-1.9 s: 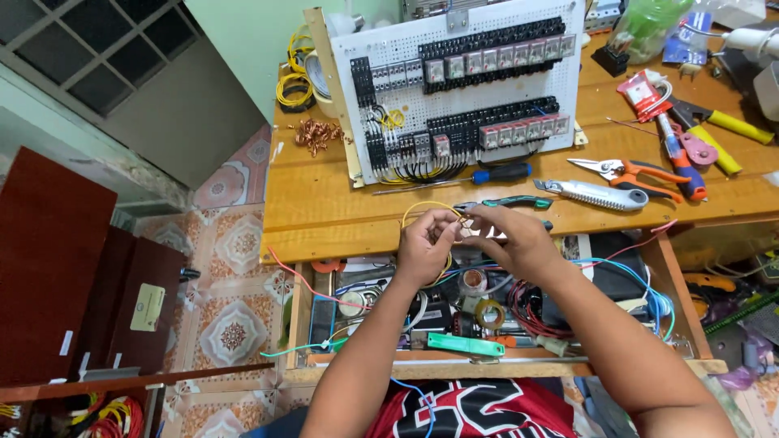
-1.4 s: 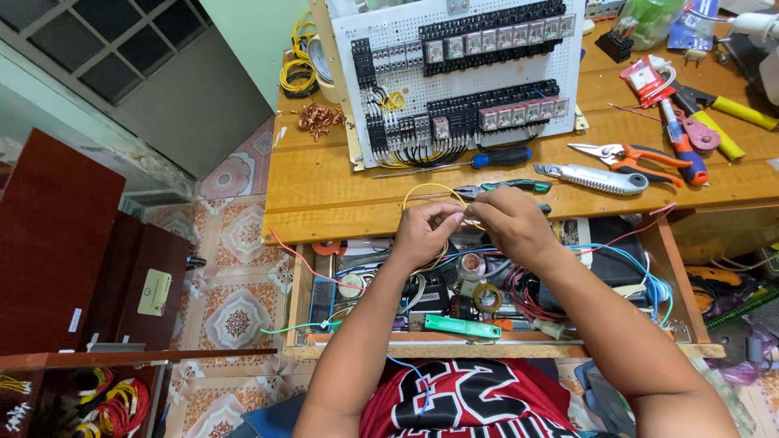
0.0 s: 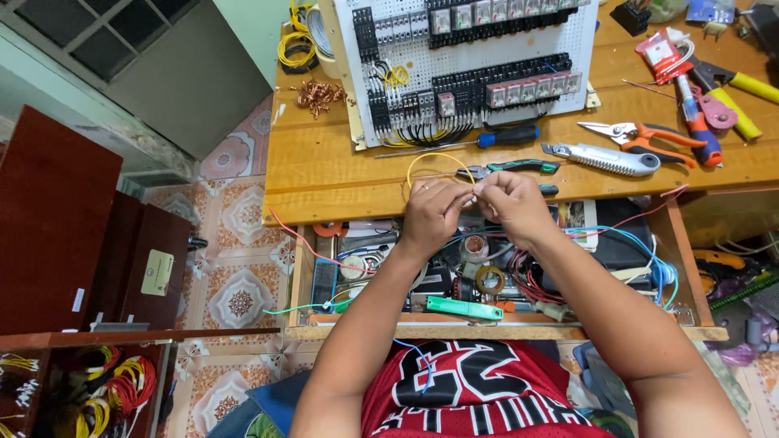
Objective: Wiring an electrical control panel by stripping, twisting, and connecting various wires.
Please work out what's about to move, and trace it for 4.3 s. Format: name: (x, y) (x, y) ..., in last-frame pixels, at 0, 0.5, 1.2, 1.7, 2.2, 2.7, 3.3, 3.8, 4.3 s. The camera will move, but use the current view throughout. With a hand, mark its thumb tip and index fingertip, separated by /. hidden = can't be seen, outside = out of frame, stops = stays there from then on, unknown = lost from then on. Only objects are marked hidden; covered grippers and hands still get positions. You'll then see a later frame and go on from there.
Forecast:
yellow insulated copper wire: (433, 153) (441, 156) (428, 155) (436, 154) (439, 153) (438, 154) (440, 158) (441, 157) (450, 153)
left hand: (472, 194)/(476, 191) (458, 187)/(463, 190) (455, 189)/(455, 189) (463, 194)/(461, 197) (460, 194)/(460, 201) (462, 194)/(462, 198) (458, 190)/(460, 190) (467, 195)/(469, 196) (461, 192)/(466, 192)
right hand: (477, 190)/(474, 192) (471, 189)/(469, 178) (481, 207)/(477, 180) (472, 200)/(470, 195) (481, 199)/(479, 173) (473, 195)/(472, 193) (470, 205)/(469, 181) (476, 196)/(473, 199) (481, 204)/(474, 184)

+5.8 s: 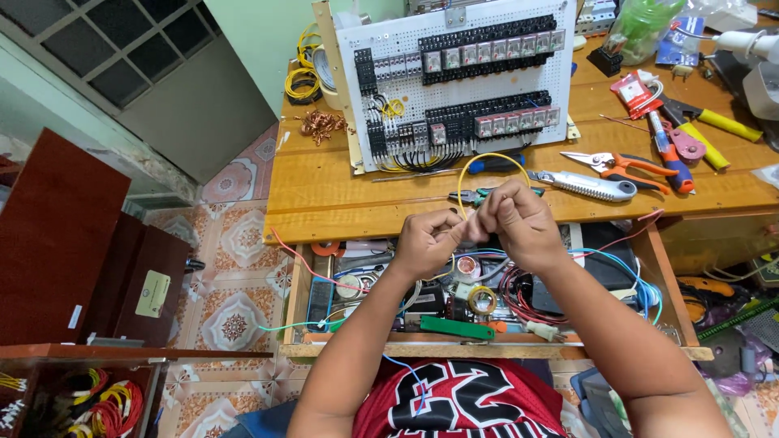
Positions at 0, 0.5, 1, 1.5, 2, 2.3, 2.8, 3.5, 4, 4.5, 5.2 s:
yellow insulated copper wire: (469, 165) (463, 210) (466, 253) (469, 240) (459, 232) (456, 234) (454, 233) (453, 277) (425, 250) (397, 212) (428, 248)
left hand: (469, 226)/(462, 238) (456, 255)/(449, 266) (428, 278)/(423, 285) (429, 271)/(427, 277) (466, 240)/(457, 234) (465, 233)/(458, 228) (449, 236)/(447, 249) (426, 288)/(412, 308) (366, 281)/(349, 309) (294, 267)/(294, 285) (400, 257)/(389, 222)
right hand: (502, 200)/(490, 215) (485, 219)/(476, 238) (510, 217)/(499, 237) (532, 194)/(515, 216) (480, 163)/(464, 181) (476, 165)/(457, 182) (468, 174)/(454, 192) (493, 225)/(485, 246) (623, 113)/(607, 141) (723, 28)/(725, 9) (582, 16)/(561, 55)

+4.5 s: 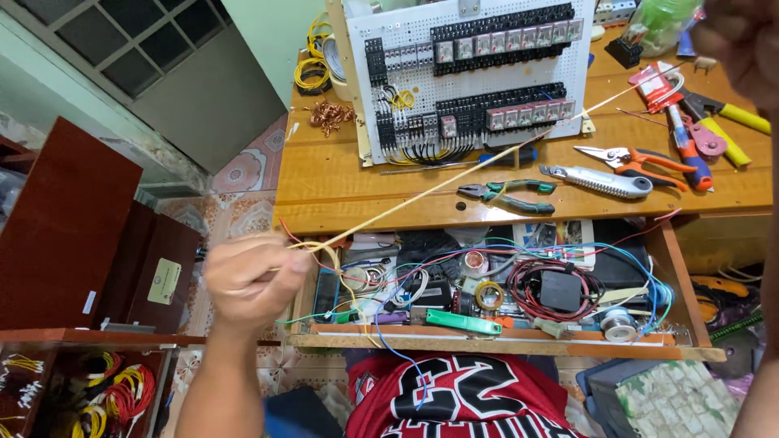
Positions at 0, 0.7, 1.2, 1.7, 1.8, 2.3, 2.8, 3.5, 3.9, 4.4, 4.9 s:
yellow insulated copper wire: (408, 203) (439, 240) (429, 186) (452, 195) (454, 187) (475, 195) (463, 199) (471, 196) (477, 200) (471, 228) (468, 259)
left hand: (305, 256)/(304, 275) (409, 249)/(398, 213) (441, 203)/(453, 204) (448, 209)/(453, 216) (444, 202)/(451, 211) (459, 215)/(465, 224) (475, 220)/(479, 231) (480, 222)/(484, 230) (488, 239)/(492, 247) (478, 261)/(454, 282) (429, 287)/(401, 315)
right hand: (757, 13)/outside outside/(584, 42) (626, 24)/(599, 51) (519, 208)/(518, 204) (508, 225)/(504, 230) (512, 199)/(500, 211) (480, 192)/(473, 190) (520, 185)/(511, 194) (519, 181)/(511, 173) (506, 227)/(496, 256) (555, 189)/(547, 216)

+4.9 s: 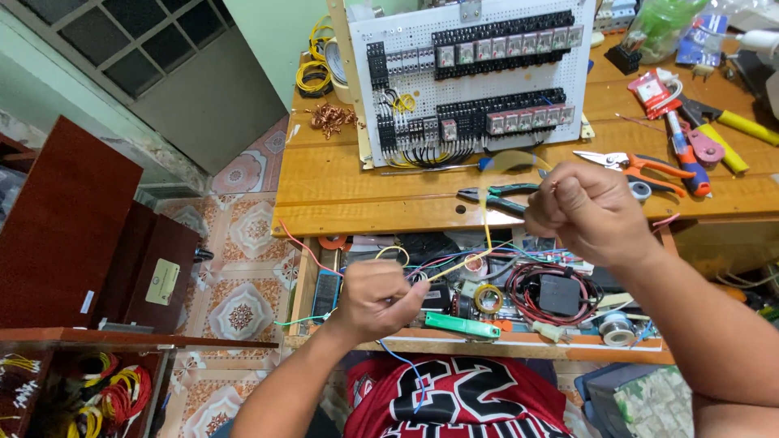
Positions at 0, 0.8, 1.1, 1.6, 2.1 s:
yellow insulated copper wire: (469, 259) (420, 277) (410, 251) (466, 250) (477, 246)
left hand: (429, 286)/(400, 314) (310, 326)/(292, 356) (338, 277)/(311, 302) (477, 252)/(474, 201) (459, 216)/(455, 232)
right hand: (555, 189)/(547, 217) (761, 117)/(726, 144) (706, 118)/(682, 145) (638, 134)/(607, 157) (670, 105)/(634, 132)

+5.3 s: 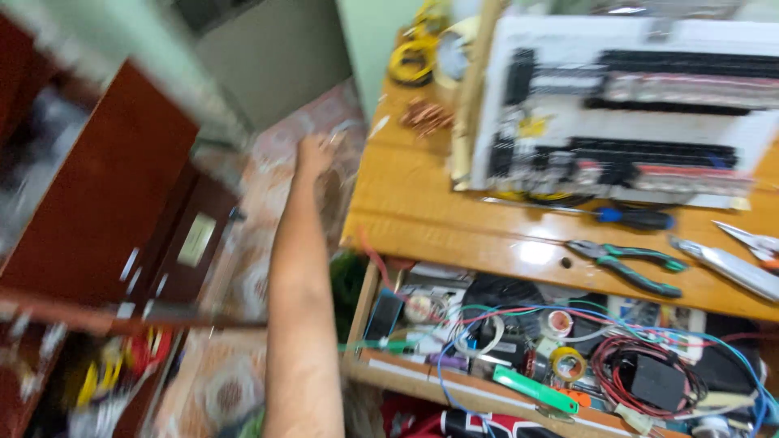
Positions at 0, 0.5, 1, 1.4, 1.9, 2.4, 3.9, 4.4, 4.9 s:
yellow insulated copper wire: hidden hidden (685, 174) (744, 319) (703, 303) (645, 292) (577, 310) (571, 306) (581, 313)
left hand: (332, 144)/(330, 148) (352, 139)/(352, 123) (590, 223)/(609, 180) (690, 298)/(696, 292) (645, 306)/(658, 280) (609, 286)/(626, 266) (604, 291)/(606, 280) (587, 275)/(586, 267) (599, 277)/(595, 264)

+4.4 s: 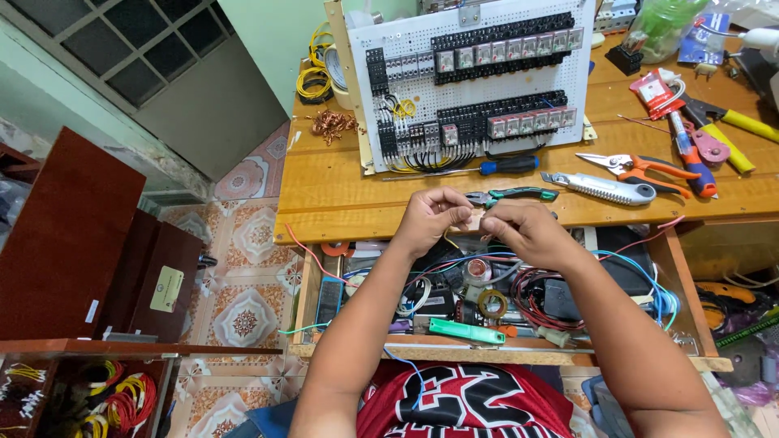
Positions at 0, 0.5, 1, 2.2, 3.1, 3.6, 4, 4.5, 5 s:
yellow insulated copper wire: (460, 237) (469, 241) (486, 247) (489, 251) (477, 233) (496, 221) (443, 158) (405, 134) (448, 150)
green and black pliers: (502, 196) (502, 196) (502, 196) (502, 196) (502, 196) (502, 196) (502, 196) (502, 203) (520, 182)
left hand: (470, 210)/(470, 205) (476, 208)/(473, 200) (480, 212)/(475, 227) (490, 225)/(483, 213) (484, 219)/(493, 205) (459, 207)/(464, 209) (404, 172)/(409, 177) (399, 163)/(406, 163) (437, 179)/(443, 174)
right hand: (481, 220)/(479, 232) (486, 213)/(488, 229) (486, 213)/(485, 231) (499, 200)/(497, 221) (504, 201)/(500, 225) (496, 200)/(482, 196) (509, 190)/(496, 191) (512, 222)/(523, 197) (533, 195)/(535, 193)

